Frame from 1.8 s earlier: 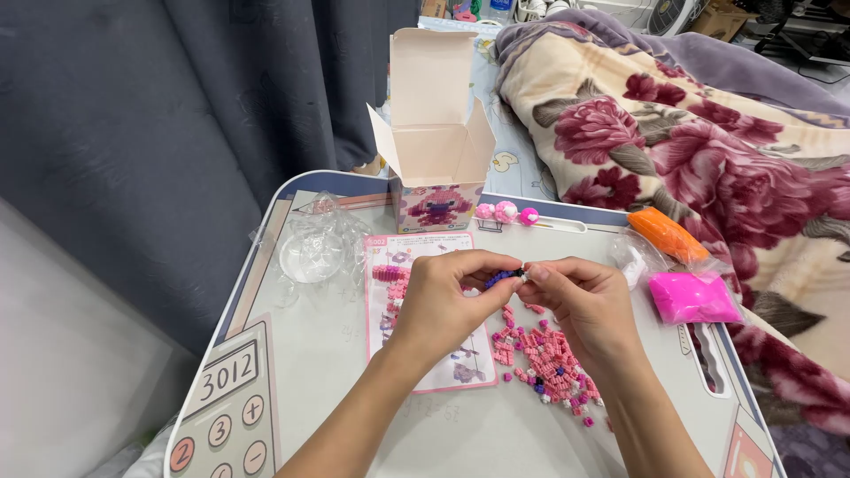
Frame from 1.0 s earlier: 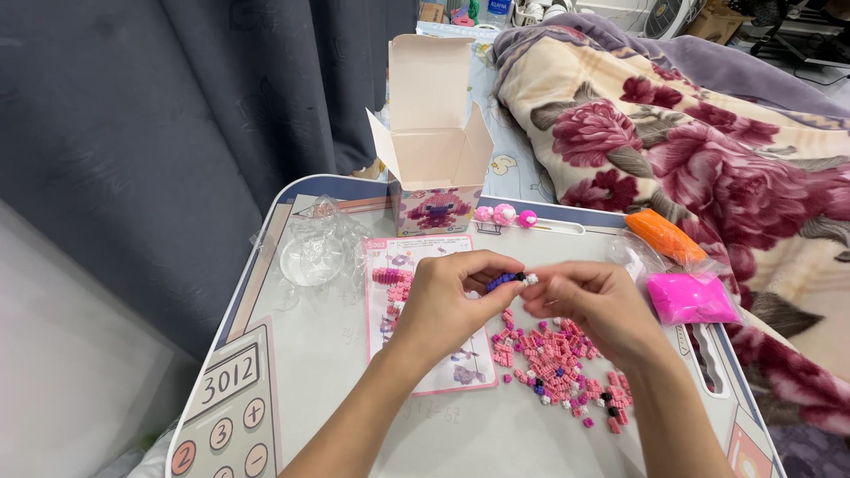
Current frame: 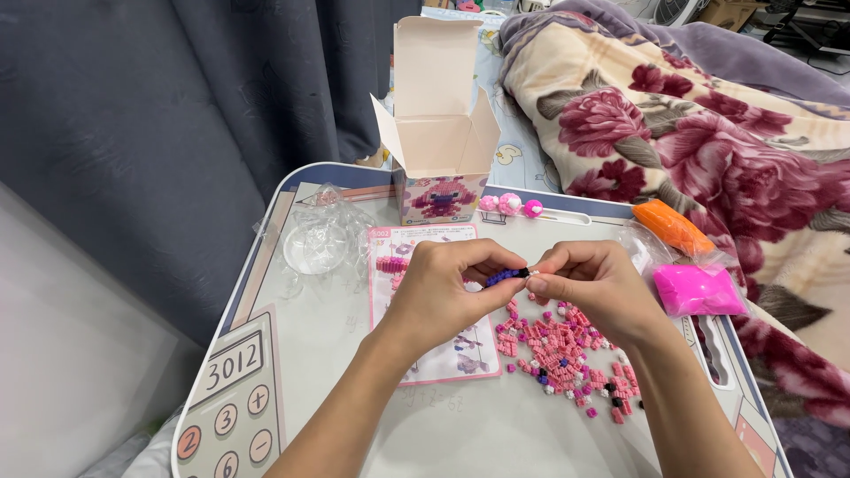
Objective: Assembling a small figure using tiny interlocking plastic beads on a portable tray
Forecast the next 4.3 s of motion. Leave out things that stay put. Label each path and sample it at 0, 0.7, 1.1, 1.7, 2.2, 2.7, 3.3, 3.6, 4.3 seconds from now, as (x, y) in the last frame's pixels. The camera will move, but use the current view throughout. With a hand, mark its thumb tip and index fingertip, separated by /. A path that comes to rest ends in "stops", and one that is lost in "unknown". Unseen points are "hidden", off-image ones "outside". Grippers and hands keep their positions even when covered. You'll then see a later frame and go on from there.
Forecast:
blue and black bead assembly: (509, 275) (506, 271) (498, 269) (512, 277) (529, 297) (530, 296) (525, 294) stops
small white bead: (533, 274) (523, 272) (536, 294) (554, 328) (580, 314) (577, 296) (552, 293) stops
left hand: (519, 283)/(527, 264) (517, 280)/(519, 259) (509, 275)/(508, 261) (534, 289)/(532, 276) (550, 314)/(549, 298) (546, 314)/(555, 289) (543, 303)/(548, 286) (536, 302)/(548, 288) (530, 304)/(544, 280)
right hand: (532, 287)/(535, 279) (526, 278)/(526, 267) (539, 283)/(542, 266) (553, 340)/(547, 318) (589, 326)/(571, 300) (586, 306)/(574, 288) (565, 295)/(555, 292) (564, 298)/(556, 293) (555, 294)/(550, 284)

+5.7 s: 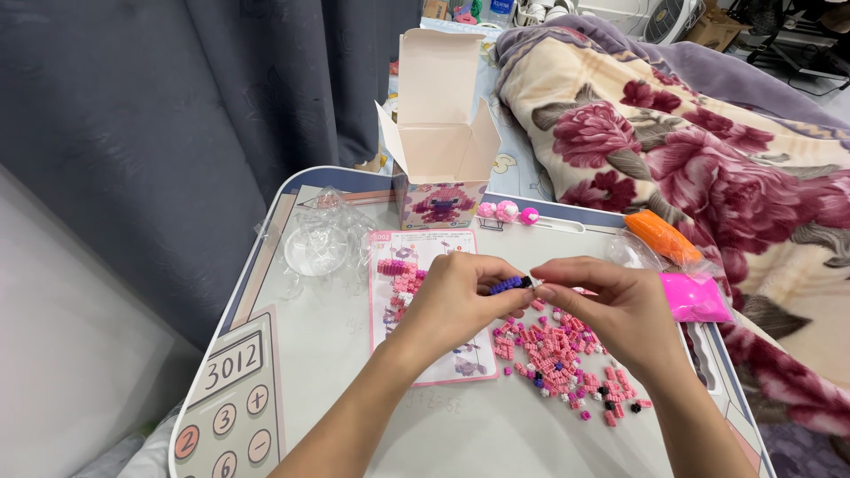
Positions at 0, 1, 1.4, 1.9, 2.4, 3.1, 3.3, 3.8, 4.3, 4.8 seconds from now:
blue and black bead assembly: (513, 283) (506, 289) (501, 289) (520, 278) (521, 264) (535, 268) (535, 279) (536, 281) (539, 279) (531, 276)
small white bead: (535, 283) (527, 290) (523, 291) (540, 276) (529, 254) (535, 260) (534, 267) (536, 271) (539, 273) hidden
left hand: (529, 299)/(531, 288) (512, 299)/(517, 303) (509, 300)/(515, 302) (540, 291)/(535, 289) (547, 268)/(544, 281) (539, 275)/(533, 270) (531, 272)/(537, 265) (529, 269)/(535, 276) (535, 271)/(539, 277) (524, 271)/(519, 276)
right hand: (544, 294)/(543, 272) (534, 297)/(528, 286) (529, 299)/(524, 285) (541, 299)/(539, 265) (530, 299)/(532, 277) (545, 278)/(541, 264) (544, 281)/(538, 272) (543, 285)/(540, 273) (544, 286)/(544, 273) (532, 280)/(534, 261)

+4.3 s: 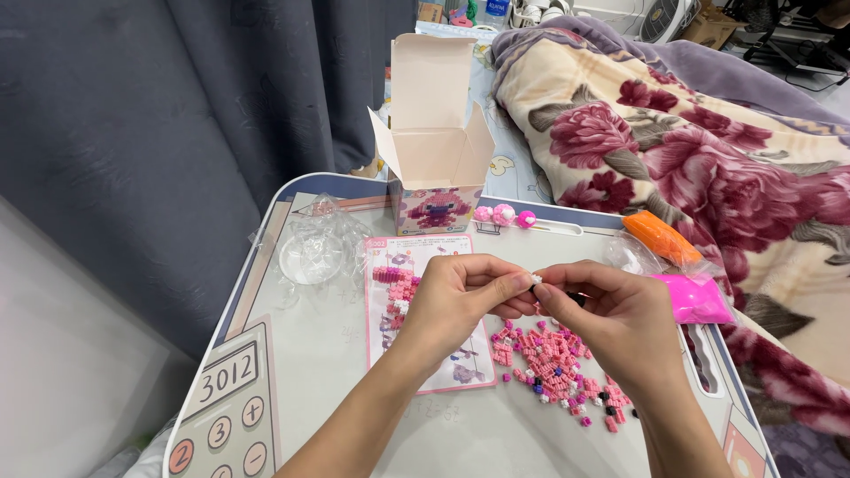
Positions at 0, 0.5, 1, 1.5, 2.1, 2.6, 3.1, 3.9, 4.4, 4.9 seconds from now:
blue and black bead assembly: (535, 285) (528, 282) (529, 278) (529, 278) (496, 250) (484, 245) (489, 285) (527, 311) stops
small white bead: (535, 279) hidden hidden hidden (473, 242) hidden hidden (524, 286) stops
small pink bead: hidden hidden hidden hidden hidden hidden (545, 259) (544, 262) (540, 280) (534, 283)
left hand: (531, 278)/(536, 284) (519, 278)/(515, 283) (517, 274)/(517, 277) (516, 271)/(515, 275) (485, 251)/(482, 237) (468, 233)/(466, 228) (500, 272)/(499, 240) (536, 311)/(524, 296) (550, 311)/(518, 309) (548, 309)/(516, 310)
right hand: (541, 292)/(541, 279) (529, 286)/(531, 267) (531, 281)/(539, 269) (528, 281)/(536, 269) (503, 339)/(497, 328) (506, 332)/(507, 327) (548, 265)/(541, 255) (551, 260)/(548, 250) (554, 277)/(544, 279) (547, 277)/(535, 282)

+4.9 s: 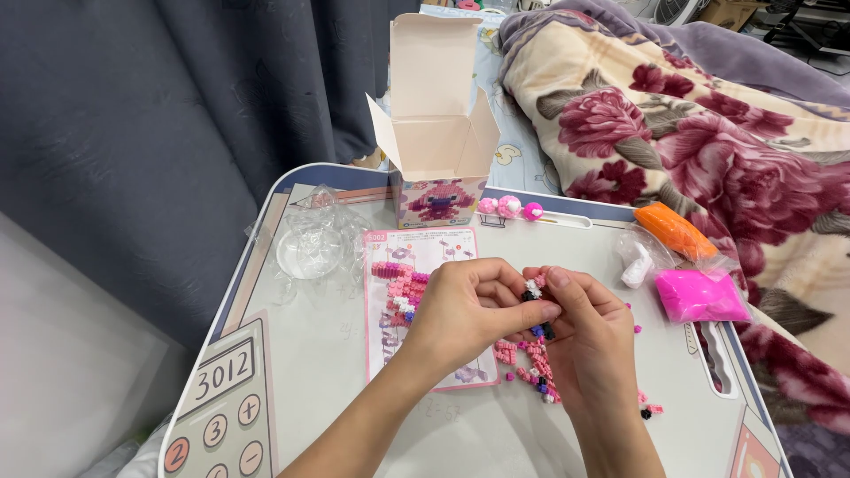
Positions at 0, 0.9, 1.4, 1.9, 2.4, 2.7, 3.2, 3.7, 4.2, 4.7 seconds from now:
blue and black bead assembly: (535, 311) (538, 309) (540, 302) (537, 297) (477, 248) (461, 251) (486, 264) (486, 264) (497, 268) (495, 269)
small white bead: (533, 288) (534, 286) (548, 298) (545, 295) hidden hidden hidden hidden hidden hidden
small pink bead: (539, 281) (543, 280) (564, 298) (560, 296) (509, 256) (494, 256) (515, 286) (516, 278) (524, 280) (518, 283)
small pink bead: hidden hidden hidden hidden hidden (509, 296) (541, 266) (535, 262) (538, 269) (530, 276)
left hand: (555, 310)/(520, 310) (554, 309)/(523, 310) (551, 323)/(533, 307) (549, 315)/(537, 302) (502, 257)/(499, 230) (489, 247)/(499, 223) (508, 272)/(513, 254) stops
right hand: (554, 275)/(541, 280) (552, 273)/(550, 275) (550, 317)/(563, 274) (557, 316)/(560, 256) (506, 315)/(510, 305) (509, 307)/(511, 293) (550, 276)/(540, 260) (548, 264)/(537, 252) (547, 271)/(533, 266) (546, 278)/(528, 279)

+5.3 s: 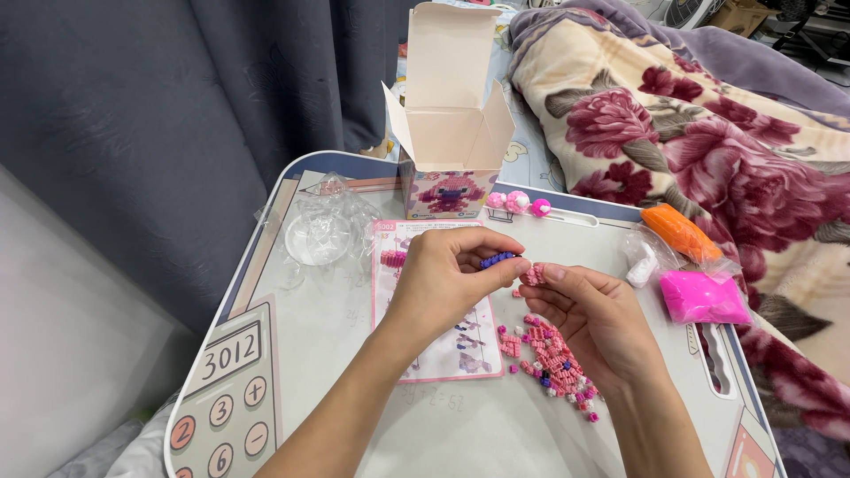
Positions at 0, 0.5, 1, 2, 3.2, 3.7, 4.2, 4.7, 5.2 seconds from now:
blue and black bead assembly: (506, 262) (506, 261) (506, 260) (502, 267) (504, 272) (503, 271) (506, 270) (512, 274) (528, 276)
small pink bead: (529, 276) (530, 276) (532, 274) (530, 270) (534, 272) (532, 271) (535, 271) (524, 244) (517, 261)
small pink bead: (538, 271) (539, 272) (541, 269) hidden hidden hidden hidden (529, 241) (522, 262)
left hand: (523, 263)/(522, 245) (524, 267)/(526, 249) (529, 265)/(527, 249) (539, 285)/(528, 289) (542, 286)/(524, 303) (535, 281)/(530, 290) (550, 291)/(538, 293) (527, 252)/(529, 247) (524, 280)/(525, 260)
right hand: (551, 270)/(535, 272) (551, 271)/(539, 271) (553, 265)/(546, 266) (541, 274)/(537, 269) (549, 277)/(539, 266) (544, 274)/(536, 266) (550, 270)/(541, 261) (525, 257)/(535, 247) (531, 268)/(530, 255)

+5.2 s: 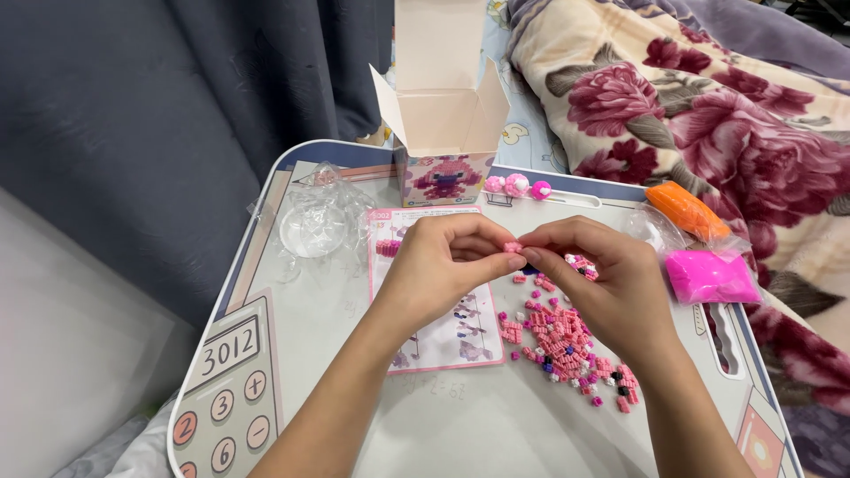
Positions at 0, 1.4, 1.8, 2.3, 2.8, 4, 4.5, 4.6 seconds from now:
blue and black bead assembly: (523, 262) (519, 247) (519, 280) (536, 287) (534, 291) (537, 286) (512, 253) (512, 254)
small pink bead: (511, 247) (494, 226) (508, 246) (517, 259) (519, 262) (521, 256) (501, 227) (501, 227)
small pink bead: (517, 247) (499, 226) (513, 245) (523, 257) (524, 260) (527, 255) hidden hidden
small pink bead: hidden hidden (565, 244) (532, 244) (529, 251) (529, 247) (504, 219) (504, 219)
left hand: (518, 266)/(519, 245) (504, 240)/(502, 224) (519, 256)/(520, 251) (527, 275)/(527, 262) (527, 280)/(525, 270) (531, 274)/(529, 264) (509, 235)/(507, 233) (511, 235)/(506, 232)
right hand: (526, 253)/(524, 240) (523, 312)/(521, 307) (562, 258)/(563, 236) (535, 244)/(527, 232) (539, 244)/(524, 238) (535, 241)/(523, 232) (520, 269)/(523, 248) (520, 269)/(523, 249)

